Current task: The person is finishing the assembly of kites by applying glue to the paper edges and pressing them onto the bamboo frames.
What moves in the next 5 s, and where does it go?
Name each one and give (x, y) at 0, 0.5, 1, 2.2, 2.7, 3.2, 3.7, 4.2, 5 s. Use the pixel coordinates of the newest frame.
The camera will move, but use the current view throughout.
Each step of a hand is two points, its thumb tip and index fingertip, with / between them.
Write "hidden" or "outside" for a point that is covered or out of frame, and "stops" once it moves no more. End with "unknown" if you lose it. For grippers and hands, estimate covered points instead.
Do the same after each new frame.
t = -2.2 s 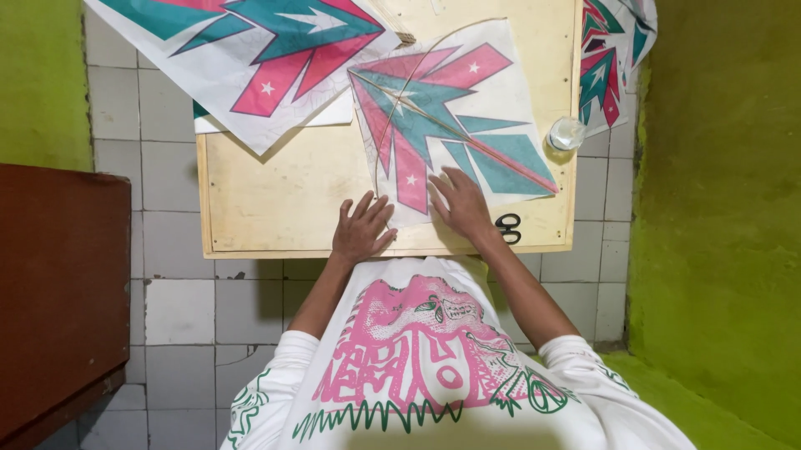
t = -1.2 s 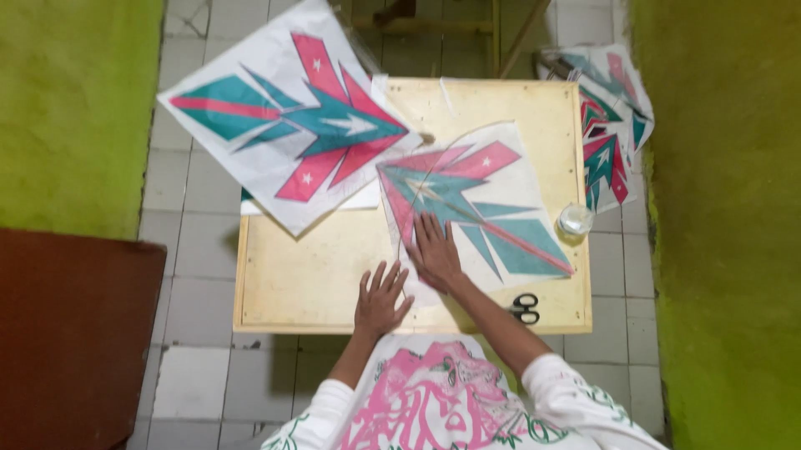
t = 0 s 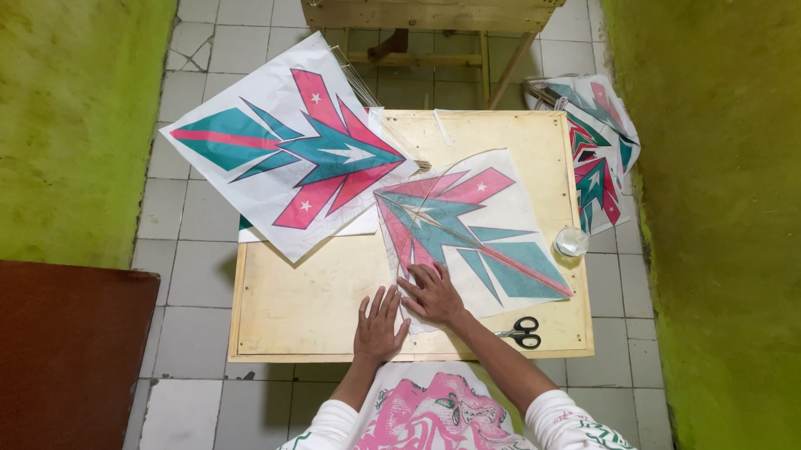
right hand: (400, 299)/(394, 282) (402, 300)/(398, 286) (402, 315)/(400, 291) (408, 314)/(405, 294) (405, 311)/(399, 289) stops

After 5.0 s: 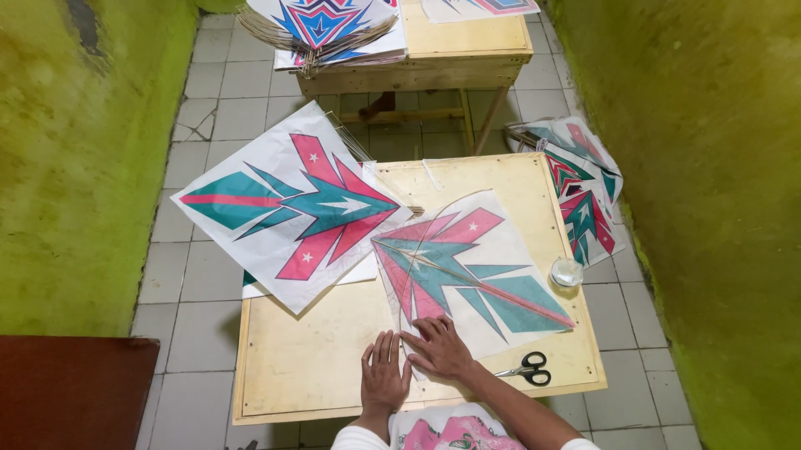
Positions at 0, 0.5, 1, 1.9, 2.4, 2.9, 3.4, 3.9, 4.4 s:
right hand: (407, 357)/(401, 333) (406, 350)/(403, 327) (403, 339)/(400, 314) (402, 334)/(400, 312) stops

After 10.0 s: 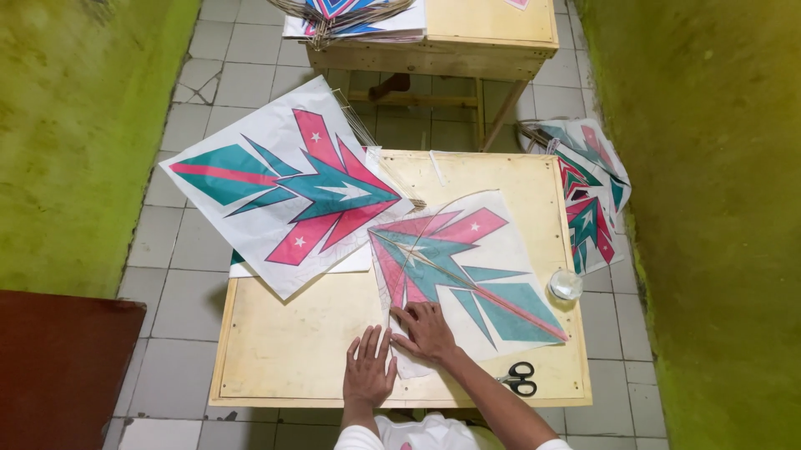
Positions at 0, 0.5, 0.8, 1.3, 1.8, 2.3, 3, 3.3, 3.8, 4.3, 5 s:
right hand: (392, 336)/(393, 310) (393, 338)/(393, 314) (392, 339)/(392, 314) (392, 340)/(393, 312) (391, 341)/(391, 313) (391, 340)/(393, 315) (390, 336)/(392, 313) (390, 337)/(391, 317) (390, 338)/(392, 317) (397, 347)/(392, 326) (397, 348)/(392, 326)

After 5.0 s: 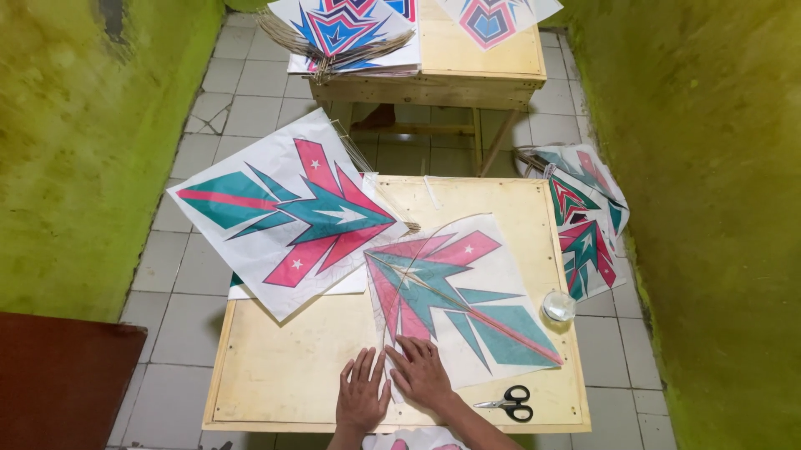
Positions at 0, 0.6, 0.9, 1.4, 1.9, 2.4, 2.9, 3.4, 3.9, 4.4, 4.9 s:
right hand: (391, 370)/(386, 348) (390, 370)/(386, 348) (390, 370)/(385, 348) (390, 370)/(387, 348) (390, 376)/(388, 354) (386, 380)/(385, 358) (389, 382)/(383, 369) (390, 386)/(388, 372) (396, 390)/(388, 376) stops

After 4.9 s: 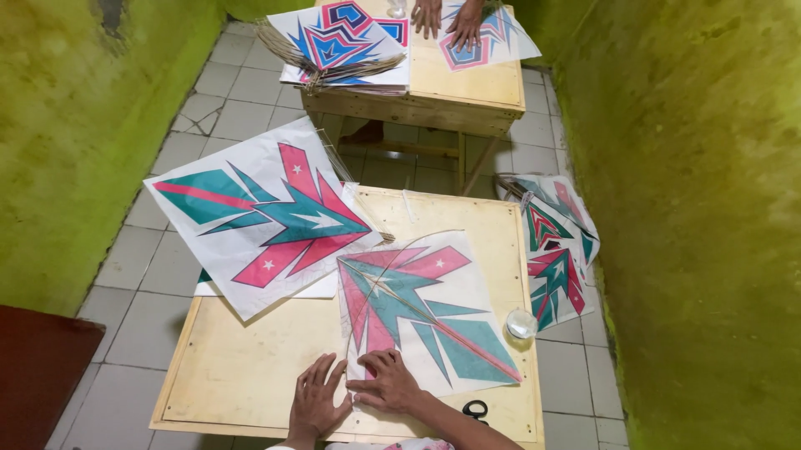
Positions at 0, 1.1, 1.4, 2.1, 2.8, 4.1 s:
right hand: (354, 399)/(346, 385) (354, 400)/(347, 384) (353, 405)/(347, 390) (349, 389)/(344, 382) (360, 408)/(357, 389) (374, 427)/(362, 411)

